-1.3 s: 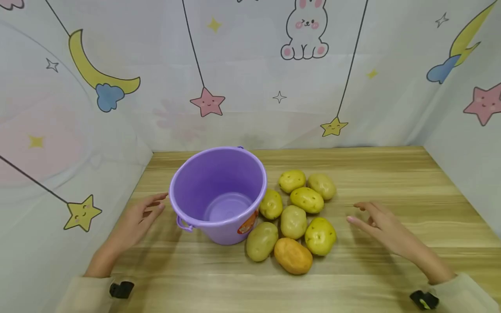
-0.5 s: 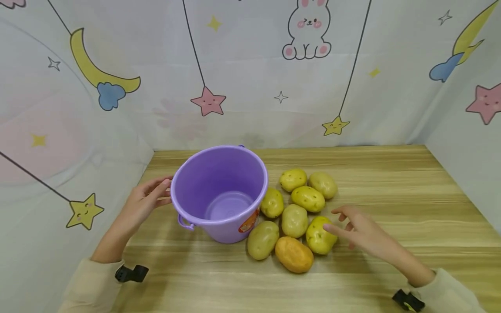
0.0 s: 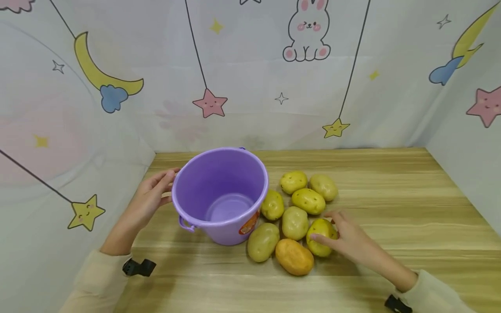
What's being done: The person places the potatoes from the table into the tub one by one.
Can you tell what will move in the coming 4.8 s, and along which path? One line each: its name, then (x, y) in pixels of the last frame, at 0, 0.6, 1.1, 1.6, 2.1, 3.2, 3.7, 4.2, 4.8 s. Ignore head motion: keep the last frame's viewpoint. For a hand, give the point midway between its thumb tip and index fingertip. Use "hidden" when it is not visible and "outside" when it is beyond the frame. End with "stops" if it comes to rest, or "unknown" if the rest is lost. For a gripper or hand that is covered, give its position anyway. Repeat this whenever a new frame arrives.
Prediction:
bright yellow spotted potato: (322, 237) (321, 237) (321, 237) (323, 238) (328, 238) (329, 218) (329, 209) (320, 197) (308, 184)
right hand: (311, 223) (309, 228) (308, 230) (309, 230) (314, 229) (318, 209) (317, 201) (309, 189) (297, 177)

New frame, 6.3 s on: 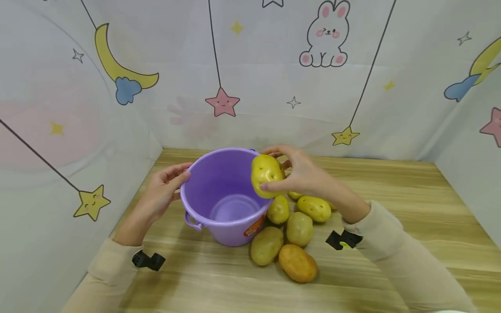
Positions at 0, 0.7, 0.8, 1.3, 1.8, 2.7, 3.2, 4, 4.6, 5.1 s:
bright yellow spotted potato: (268, 177) (255, 180) (254, 181) (255, 184) (236, 201) stops
right hand: (256, 171) (242, 178) (241, 179) (241, 182) (244, 178) (261, 169) (274, 169) (286, 189) (292, 205) (298, 217)

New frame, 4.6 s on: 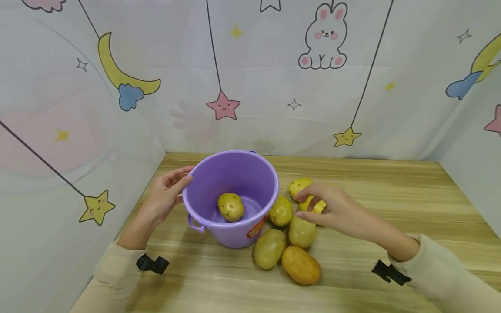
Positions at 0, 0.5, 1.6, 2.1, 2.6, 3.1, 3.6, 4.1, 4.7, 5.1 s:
right hand: (291, 208) (298, 220) (288, 254) (287, 257) (286, 259) (286, 260) (287, 259) (287, 260) (290, 256) (291, 253)

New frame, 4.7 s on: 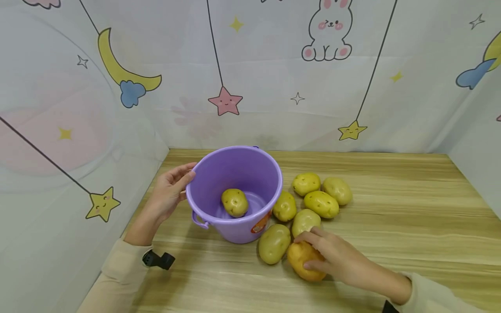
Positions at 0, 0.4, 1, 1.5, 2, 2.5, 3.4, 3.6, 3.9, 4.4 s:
orange potato: (307, 261) (308, 258) (310, 254) (311, 243) (316, 223) (316, 216) (311, 190) (308, 185) (303, 179) (283, 170)
right hand: (294, 252) (295, 249) (298, 244) (301, 232) (307, 213) (308, 206) (305, 181) (302, 177) (297, 171) (279, 162)

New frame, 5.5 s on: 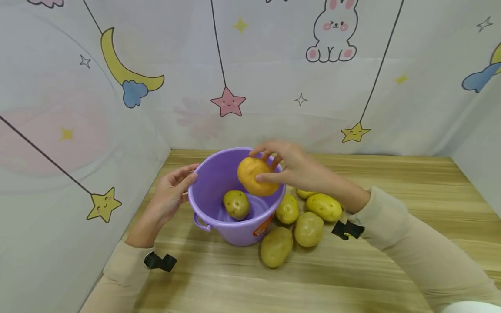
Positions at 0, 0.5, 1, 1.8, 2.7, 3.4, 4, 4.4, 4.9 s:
orange potato: (258, 177) (246, 220) stops
right hand: (250, 170) (252, 168) (257, 168) (270, 176) (279, 210) (276, 232) (268, 248) (266, 252) (265, 253)

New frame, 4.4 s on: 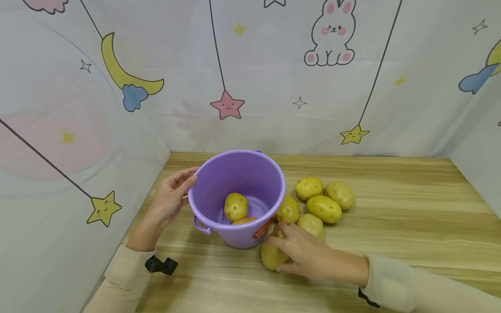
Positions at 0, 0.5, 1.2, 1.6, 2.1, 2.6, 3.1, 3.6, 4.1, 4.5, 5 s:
large dull yellow oval potato: (276, 250) (276, 250) (276, 250) (275, 252) (274, 255) (275, 257) (279, 254) (283, 249) (290, 241) (297, 235) (303, 221)
right hand: (266, 254) (265, 256) (268, 252) (267, 252) (268, 258) (268, 260) (272, 256) (277, 253) (283, 245) (289, 237) (293, 224)

